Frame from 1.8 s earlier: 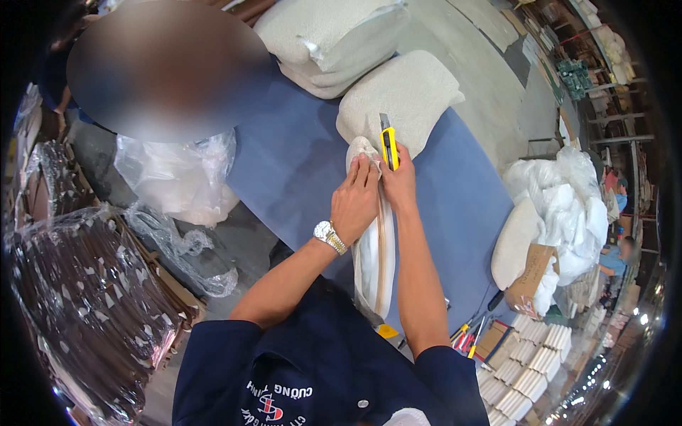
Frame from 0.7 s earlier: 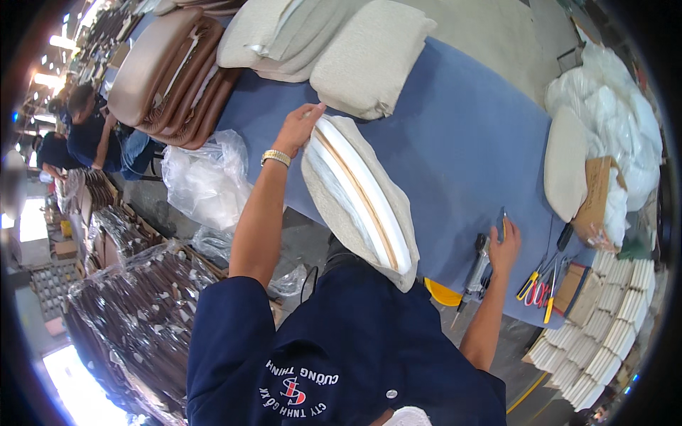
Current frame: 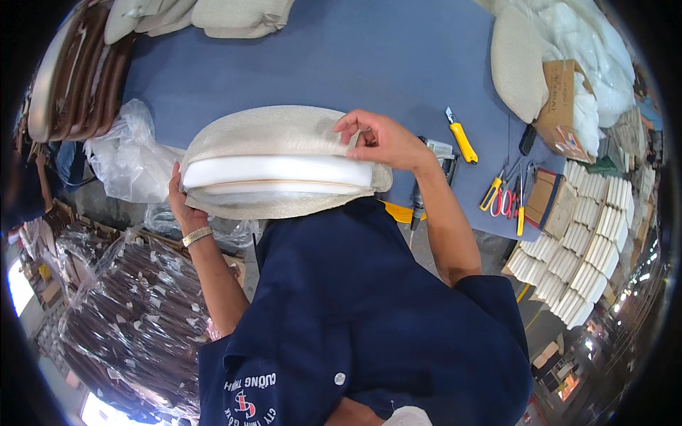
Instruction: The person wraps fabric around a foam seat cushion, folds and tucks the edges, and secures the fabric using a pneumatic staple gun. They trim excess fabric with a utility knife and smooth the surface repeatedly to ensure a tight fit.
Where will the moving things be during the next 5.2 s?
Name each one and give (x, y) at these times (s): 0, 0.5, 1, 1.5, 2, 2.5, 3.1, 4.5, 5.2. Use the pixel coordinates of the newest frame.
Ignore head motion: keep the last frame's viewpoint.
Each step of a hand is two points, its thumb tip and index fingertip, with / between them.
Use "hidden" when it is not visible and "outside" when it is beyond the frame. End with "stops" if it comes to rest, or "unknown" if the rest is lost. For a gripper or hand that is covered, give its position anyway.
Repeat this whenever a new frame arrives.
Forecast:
beige fabric-covered foam cushion: (286, 163) (288, 154) (305, 119) (313, 102) (293, 88) (281, 68) (303, 64) (292, 78) (298, 73)
left hand: (176, 174)/(180, 161) (188, 180)/(205, 171) (239, 156)/(239, 137) (251, 143)/(267, 132) (245, 133)/(264, 130) (243, 138)/(228, 111) (238, 142)/(226, 114) (249, 151)/(241, 126) (245, 151)/(240, 125)
right hand: (350, 151)/(342, 136) (372, 160)/(385, 141) (415, 82)/(414, 71) (275, 158)/(273, 147) (255, 128)/(261, 127) (242, 116)/(249, 114) (240, 121)/(248, 122) (246, 135)/(252, 129) (252, 136)/(260, 134)

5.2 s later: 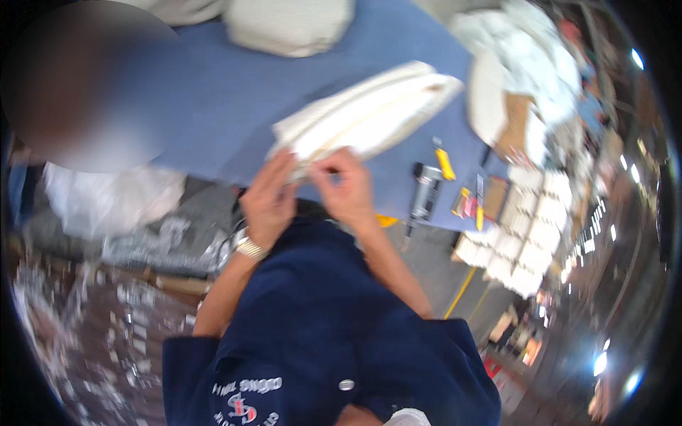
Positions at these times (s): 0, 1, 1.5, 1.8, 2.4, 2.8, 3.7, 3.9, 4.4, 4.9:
beige fabric-covered foam cushion: (362, 114) (349, 120) (344, 102) (348, 100) (354, 96) (356, 110) (351, 121) (350, 120) (353, 118) (356, 111)
silver pneumatic staple gun: (424, 191) (424, 191) (424, 191) (424, 191) (424, 191) (424, 190) (349, 188) (347, 188) (342, 192) (334, 189)
left hand: (291, 182)/(294, 156) (305, 185)/(297, 154) (293, 175)/(285, 141) (293, 171)/(285, 144) (284, 168)/(285, 138) (285, 170)/(286, 143) (304, 179)/(305, 151) (303, 182)/(305, 154) (297, 181)/(302, 152) (290, 178)/(293, 148)
right hand: (312, 170)/(318, 168) (315, 169)/(323, 168) (299, 154)/(307, 154) (299, 151)/(307, 151) (305, 154)/(308, 142) (425, 189)/(444, 180) (344, 208)/(348, 183) (344, 209)/(350, 185) (337, 205)/(343, 184) (329, 206)/(333, 181)

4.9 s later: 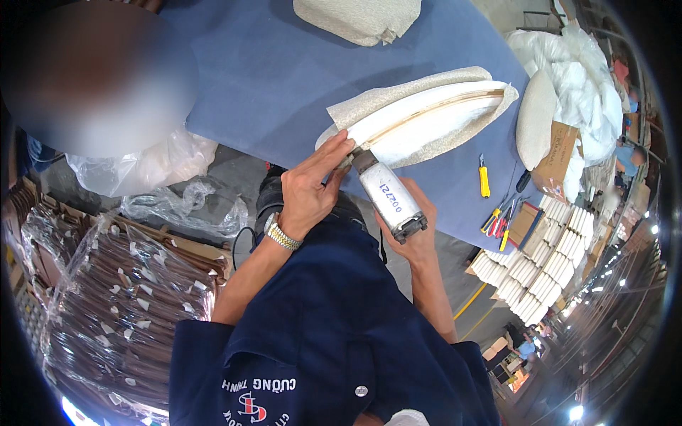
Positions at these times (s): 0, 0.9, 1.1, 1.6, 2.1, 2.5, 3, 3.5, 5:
beige fabric-covered foam cushion: (421, 117) (418, 115) (420, 119) (420, 124) (424, 123) (413, 114) (328, 168) (316, 175) (316, 156)
yellow utility knife: (484, 179) (484, 179) (484, 179) (484, 179) (484, 179) (484, 179) (482, 162) (346, 122) (288, 111)
silver pneumatic staple gun: (389, 195) (377, 189) (388, 196) (381, 202) (371, 214) (451, 199) (452, 189) stops
left hand: (340, 171)/(350, 140) (338, 170)/(342, 137) (340, 169)/(339, 134) (336, 177)/(344, 141) (329, 168)/(333, 137) (333, 163)/(335, 133) (227, 159)/(234, 122) (264, 162)/(234, 164) (258, 130)/(252, 134)
right hand: (375, 207)/(385, 183) (361, 206)/(370, 182) (368, 214)/(377, 191) (368, 217)/(374, 195) (362, 226)/(373, 195) (433, 195)/(443, 186) (477, 164)/(480, 160) (338, 123)/(330, 107) (292, 120)/(302, 108)

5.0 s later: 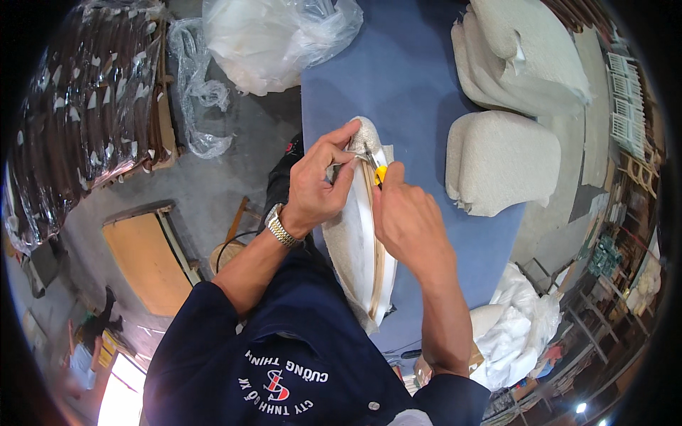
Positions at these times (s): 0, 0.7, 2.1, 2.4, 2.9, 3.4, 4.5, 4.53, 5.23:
beige fabric-covered foam cushion: (360, 226) (369, 230) (318, 176) (316, 143) (309, 195) (320, 196) (362, 278) (364, 280) (363, 293)
yellow utility knife: (380, 177) (397, 203) (410, 256) (410, 256) (410, 256) (409, 245) (422, 295) stops
silver pneumatic staple gun: (371, 315) (371, 315) (371, 315) (371, 315) (373, 301) (405, 326) stops
left hand: (353, 160)/(348, 158) (362, 145)/(363, 144) (342, 67)/(328, 75) (337, 68)/(328, 67) (253, 116)/(257, 106) (257, 140)/(261, 106) (368, 274)/(402, 263) (365, 281)/(400, 272) (344, 282)/(390, 282)
right hand: (378, 188)/(391, 190) (387, 205)/(404, 205) (306, 337)/(305, 331) (240, 295)/(235, 291) (347, 302)/(365, 305) (400, 248)/(416, 245) (338, 296)/(339, 287) (338, 300)/(340, 291) (345, 297)/(337, 280)

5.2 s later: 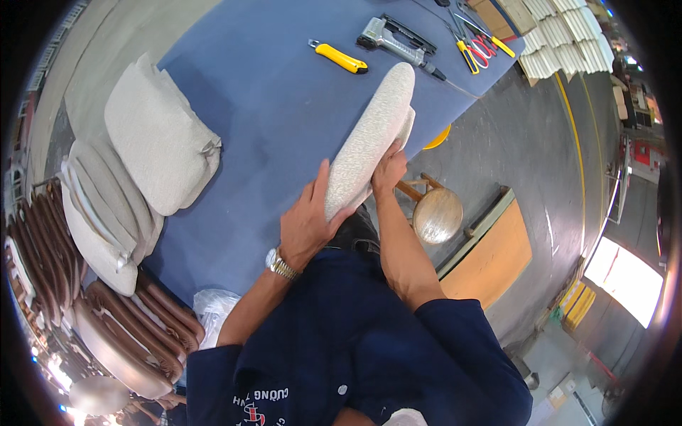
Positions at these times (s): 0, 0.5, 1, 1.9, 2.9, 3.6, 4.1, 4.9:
beige fabric-covered foam cushion: (371, 141) (362, 143) (371, 159) (369, 147) (331, 199) (342, 186) (330, 163) (324, 156)
left hand: (349, 208)/(321, 160) (363, 165)/(330, 119) (340, 229)/(309, 197) (374, 167)/(344, 119) (389, 193)/(374, 151) (391, 168)/(372, 148) (355, 124)/(345, 94) (350, 155)/(359, 128)
right hand: (396, 139)/(387, 149) (396, 135)/(392, 141) (388, 176)/(380, 172) (375, 179)/(367, 182) (412, 128)/(381, 140) (386, 148)/(380, 140) (389, 167)/(391, 164) (375, 162)/(372, 172)

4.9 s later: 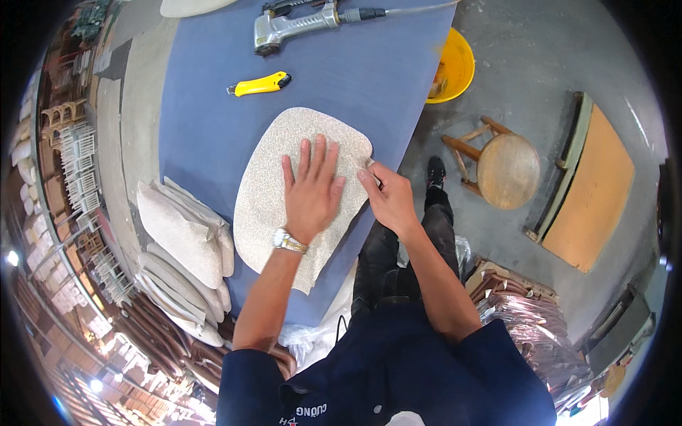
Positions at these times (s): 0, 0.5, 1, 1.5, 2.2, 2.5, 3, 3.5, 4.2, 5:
beige fabric-covered foam cushion: (298, 197) (308, 183) (310, 191) (341, 173) (350, 158) (346, 159) (343, 163) (344, 171) (322, 216) (321, 173)
left hand: (332, 175)/(324, 141) (339, 185)/(330, 152) (240, 151)/(243, 161) (384, 183)/(374, 142) (376, 192)/(366, 154) (376, 193)/(374, 161) (376, 193)/(379, 159) (354, 203)/(358, 133) (353, 127)/(342, 95) (372, 145)/(346, 93)
right hand: (360, 171)/(368, 180) (362, 179)/(363, 182) (372, 178)/(370, 182) (394, 158)/(391, 164) (395, 167)/(394, 170) (392, 167)/(390, 170) (390, 164)/(388, 169) (381, 167)/(379, 172) (358, 125)/(362, 143) (382, 67)/(382, 53)

